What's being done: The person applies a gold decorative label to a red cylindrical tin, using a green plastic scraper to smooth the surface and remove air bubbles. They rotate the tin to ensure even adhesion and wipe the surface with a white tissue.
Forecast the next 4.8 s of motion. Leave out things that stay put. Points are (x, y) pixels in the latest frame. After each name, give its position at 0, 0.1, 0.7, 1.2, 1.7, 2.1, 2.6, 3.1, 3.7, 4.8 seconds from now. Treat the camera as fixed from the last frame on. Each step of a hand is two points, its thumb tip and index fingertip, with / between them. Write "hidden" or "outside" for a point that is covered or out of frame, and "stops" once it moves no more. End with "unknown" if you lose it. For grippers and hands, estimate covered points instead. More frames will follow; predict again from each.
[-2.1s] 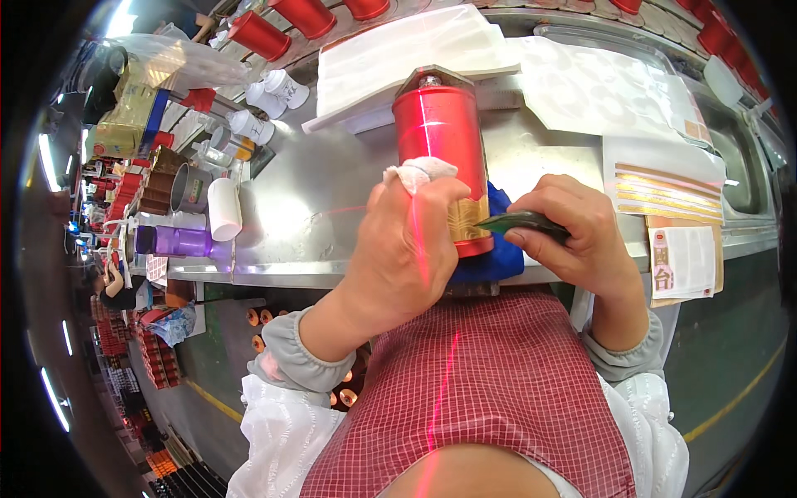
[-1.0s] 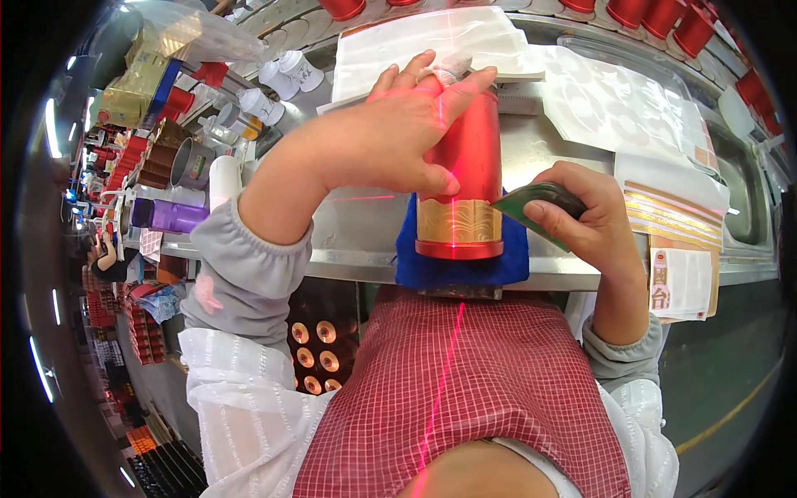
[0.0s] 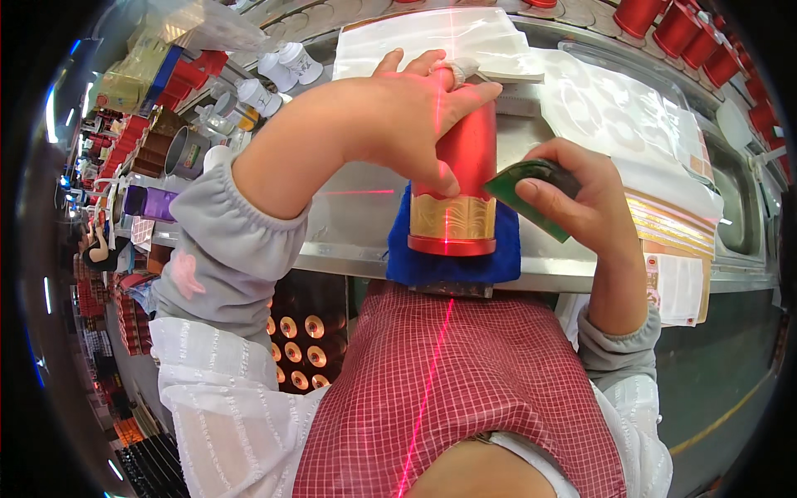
green plastic scraper: (530, 190) (525, 182) (538, 190) (509, 200) (509, 200) (509, 200) (509, 200) (509, 200) (509, 200) (537, 202)
left hand: (434, 182)/(484, 82) (440, 187)/(484, 86) (455, 208)/(451, 189) (454, 205)/(443, 194) (451, 204)/(440, 196) (452, 204)/(441, 194) (448, 203)/(439, 188) (454, 225)/(414, 145) (452, 210)/(413, 143) (436, 197)/(411, 145)
right hand: (521, 188)/(527, 172) (512, 179)/(516, 161) (530, 189)/(526, 162) (478, 203)/(499, 143) (482, 180)/(487, 138) (455, 221)/(500, 144) (463, 230)/(495, 144) (474, 233)/(501, 153) (472, 231)/(501, 151) (533, 205)/(530, 165)

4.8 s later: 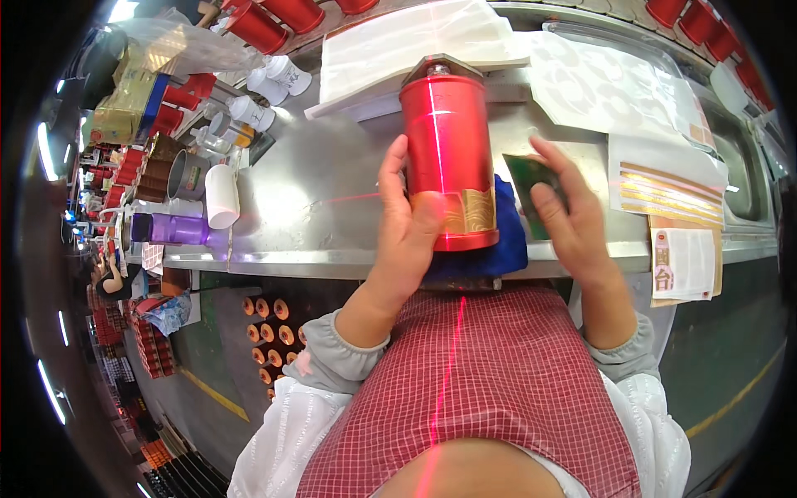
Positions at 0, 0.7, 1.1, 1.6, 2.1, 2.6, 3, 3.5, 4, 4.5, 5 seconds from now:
green plastic scraper: (534, 189) hidden hidden (531, 226) (476, 141) (487, 218) (491, 143) (470, 203) (482, 224) (490, 160) (481, 204)
left hand: (433, 195)/(404, 145) (482, 254)/(455, 192) (434, 230)/(410, 172) (468, 245)/(395, 162) (468, 248)/(409, 172) (460, 250)/(407, 176) (461, 250)/(407, 176) (465, 251)/(407, 176) (466, 251)/(406, 174) (464, 252)/(405, 175) (462, 250)/(399, 174)
right hand: (532, 192)/(526, 153) (487, 252)/(487, 196) (489, 250)/(487, 192) (517, 242)/(516, 194) (480, 190)/(483, 172) (492, 184)/(482, 166) (487, 189)/(490, 176) (466, 187)/(468, 165) (479, 233)/(481, 219) (491, 192)/(485, 180) (496, 206)/(493, 185)

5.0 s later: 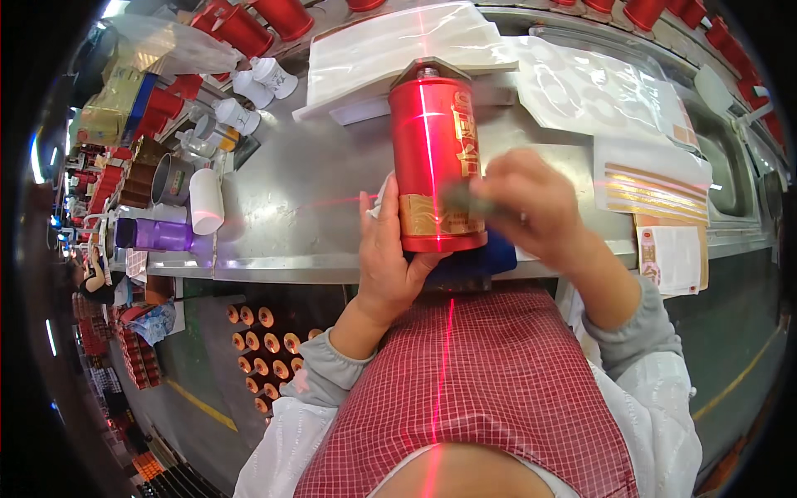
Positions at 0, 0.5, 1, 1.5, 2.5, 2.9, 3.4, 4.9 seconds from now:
green plastic scraper: (473, 203) (471, 256) (485, 237) (482, 187) (488, 175) (490, 158) (486, 185) (521, 205)
left hand: (451, 250)/(386, 175) (453, 254)/(387, 174) (454, 252)/(386, 173) (451, 254)/(385, 175) (453, 253)/(385, 173) (453, 252)/(383, 176) (456, 253)/(388, 174) (225, 183)/(192, 186)
right hand: (485, 205)/(482, 184) (482, 230)/(480, 211) (486, 236)/(483, 219) (484, 213)/(483, 197) (489, 193)/(492, 171) (486, 201)/(486, 181) (486, 206)/(493, 186) (558, 158)/(557, 127)

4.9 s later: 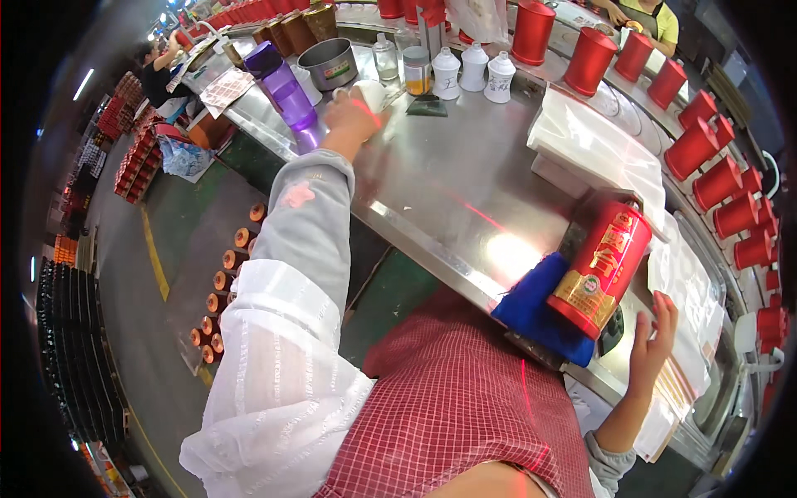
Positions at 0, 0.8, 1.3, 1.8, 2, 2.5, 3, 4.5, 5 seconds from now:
white tissue roll: (369, 97) (332, 160) (350, 169) (337, 119) (344, 118) (372, 128) (372, 128) hidden hidden
white tissue sheet: hidden (413, 144) (413, 123) (399, 122) (401, 119) (542, 379) (567, 477) outside outside
left hand: (385, 114)/(353, 87) (282, 172)/(339, 140) (318, 156)/(359, 144) (350, 113)/(331, 93) (358, 112)/(324, 84) (516, 299)/(555, 251) (578, 465)/(581, 460) outside unknown
right hand: (644, 314)/(657, 294) (426, 165)/(413, 163) (456, 100)/(434, 86) (432, 71)/(408, 86) (438, 100)/(431, 98) (568, 375)/(558, 363) (580, 494)/(584, 479) outside outside

